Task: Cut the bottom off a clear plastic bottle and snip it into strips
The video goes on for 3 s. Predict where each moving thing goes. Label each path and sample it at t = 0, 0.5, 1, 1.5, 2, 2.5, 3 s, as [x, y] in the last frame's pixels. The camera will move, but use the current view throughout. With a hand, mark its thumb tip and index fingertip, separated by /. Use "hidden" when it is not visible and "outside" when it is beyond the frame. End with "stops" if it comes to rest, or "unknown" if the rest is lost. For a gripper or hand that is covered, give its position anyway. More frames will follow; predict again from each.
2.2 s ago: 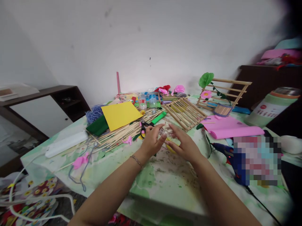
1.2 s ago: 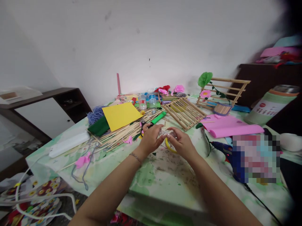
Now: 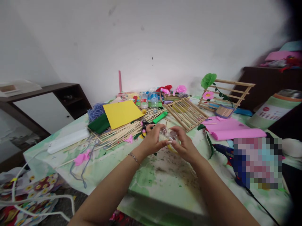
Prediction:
clear plastic bottle piece: [168, 135] [168, 137] [170, 130] [158, 126] [169, 127] [168, 130] [158, 121]
scissors with red and yellow handles: [171, 148] [171, 148] [171, 148] [171, 148] [171, 148] [171, 148] [171, 138]
left hand: [171, 142]/[167, 128] [173, 146]/[168, 130] [169, 140]/[165, 123] [166, 130]/[155, 117] [168, 137]/[165, 117] [168, 138]/[166, 122] [162, 129]/[154, 112]
right hand: [169, 140]/[170, 130] [169, 141]/[166, 132] [169, 139]/[176, 125] [172, 136]/[174, 124] [177, 131]/[173, 120] [175, 135]/[173, 122] [178, 148]/[177, 136]

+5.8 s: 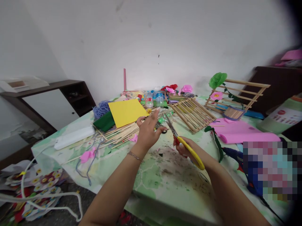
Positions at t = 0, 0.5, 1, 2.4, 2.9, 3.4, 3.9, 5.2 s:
clear plastic bottle piece: [162, 118] [163, 120] [163, 120] [162, 122] [164, 121] [164, 122] [162, 123] [162, 125]
left hand: [165, 126]/[161, 109] [166, 128]/[163, 111] [169, 129]/[162, 110] [169, 128]/[162, 111] [170, 128]/[159, 115] [170, 128]/[161, 122] [169, 130]/[161, 120] [167, 130]/[159, 131]
right hand: [177, 144]/[177, 148] [171, 143]/[180, 149] [170, 146]/[181, 150] [169, 146]/[179, 152] [170, 146]/[179, 150] [171, 145]/[177, 148] [172, 145]/[181, 152] [181, 149]/[188, 151]

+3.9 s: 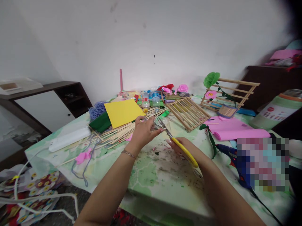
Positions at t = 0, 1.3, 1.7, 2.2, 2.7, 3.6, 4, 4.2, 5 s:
clear plastic bottle piece: [157, 122] [157, 124] [156, 123] [141, 118] [170, 138] [170, 133] [167, 137] [166, 138] [165, 140]
scissors with red and yellow handles: [173, 139] [176, 139] [174, 138] [177, 140] [183, 144] stops
left hand: [164, 129]/[156, 120] [162, 129]/[155, 130] [162, 128]/[155, 127] [145, 115]/[144, 120] [175, 144]/[171, 130] [169, 129]/[170, 132] [162, 130]/[161, 138] [160, 133]/[161, 136] [159, 137]/[162, 137]
right hand: [167, 143]/[176, 149] [176, 147]/[182, 149] [169, 144]/[178, 148] [176, 143]/[177, 136] [171, 148]/[169, 128] [167, 139]/[169, 129] [171, 135]/[170, 129] [172, 133]/[166, 132] [166, 150]/[167, 142]

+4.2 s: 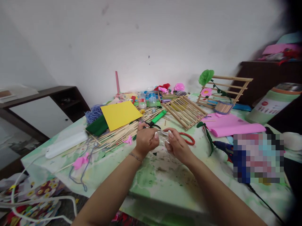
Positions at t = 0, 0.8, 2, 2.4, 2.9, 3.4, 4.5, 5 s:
clear plastic bottle piece: [162, 137] [161, 140] [166, 135] [165, 133] [168, 129] [167, 127] stops
left hand: [156, 133]/[158, 136] [155, 138]/[158, 137] [161, 128]/[160, 138] [155, 125]/[162, 130] [162, 125]/[162, 127] [164, 130]/[155, 127] [161, 129]/[152, 126] unknown
right hand: [168, 132]/[162, 132] [162, 150]/[163, 142] [166, 143]/[167, 135] [171, 133]/[167, 125] [175, 128]/[179, 132] [173, 127]/[181, 132] [179, 128]/[179, 129] [178, 128]/[178, 131]

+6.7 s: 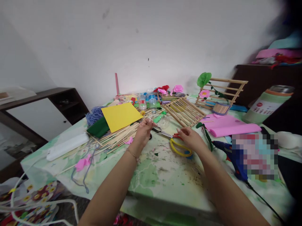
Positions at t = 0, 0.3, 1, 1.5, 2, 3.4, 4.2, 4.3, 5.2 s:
clear plastic bottle piece: [154, 117] [151, 114] [147, 111] [147, 110] [148, 112] [153, 115] [153, 115] [153, 115] [153, 121]
scissors with red and yellow handles: [174, 140] [173, 139] [178, 138] [171, 133] [167, 140] [166, 136] [167, 135] [167, 134] [168, 138]
left hand: [153, 120]/[150, 123] [147, 118]/[142, 120] [139, 115]/[140, 118] [139, 114]/[138, 118] [139, 114]/[138, 119] [148, 118]/[146, 124] [148, 118]/[147, 122] [149, 118]/[146, 117] [157, 127]/[152, 115]
right hand: [176, 130]/[179, 133] [183, 147]/[182, 137] [183, 141]/[185, 142] [195, 140]/[167, 144] [181, 144]/[168, 153] [176, 141]/[162, 148] [174, 140]/[161, 147] [173, 140]/[163, 147] [173, 141]/[163, 150]

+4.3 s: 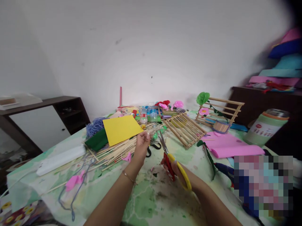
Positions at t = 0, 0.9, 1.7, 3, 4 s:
clear plastic bottle piece: [154, 131] [154, 138] [153, 136] [157, 139] [154, 139]
left hand: [150, 134]/[147, 133] [158, 144]/[154, 131] [157, 141]/[151, 132] [159, 144]/[154, 133] [156, 144]/[151, 135]
right hand: [174, 161]/[162, 167] [174, 162]/[163, 171] [174, 161]/[164, 164] [163, 161]/[173, 172] [163, 165]/[172, 168]

